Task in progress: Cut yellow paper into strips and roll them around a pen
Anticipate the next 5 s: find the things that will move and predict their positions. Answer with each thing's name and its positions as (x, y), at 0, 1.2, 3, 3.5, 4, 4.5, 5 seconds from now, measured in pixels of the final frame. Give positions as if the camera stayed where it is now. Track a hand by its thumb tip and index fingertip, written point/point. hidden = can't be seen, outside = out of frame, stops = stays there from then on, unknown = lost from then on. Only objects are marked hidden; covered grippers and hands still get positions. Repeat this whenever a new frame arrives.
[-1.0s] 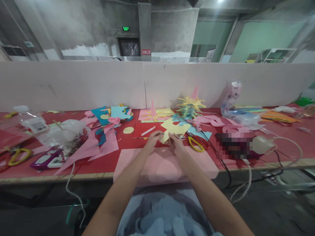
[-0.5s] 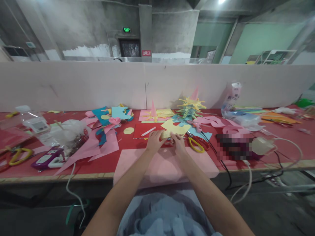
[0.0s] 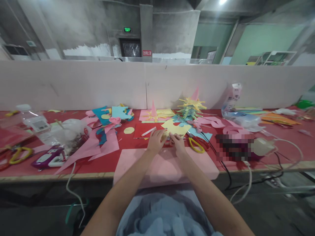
yellow paper sheet with cutouts: (174, 129) (174, 129) (173, 119) (171, 122) (172, 121) (174, 120) hidden
pink paper cone with yellow strips: (154, 111) (154, 111) (154, 111) (153, 112) (152, 101) (158, 110) (159, 125)
left hand: (167, 136)/(167, 130) (167, 138)/(168, 131) (160, 121)/(161, 120) (154, 105)/(153, 103) (152, 95)/(152, 94) (157, 101)/(157, 101) (160, 117)/(160, 116)
right hand: (170, 134)/(173, 139) (169, 134)/(171, 138) (176, 116)/(179, 123) (167, 123)/(169, 130) (167, 122)/(170, 130) (175, 120)/(174, 124) unknown

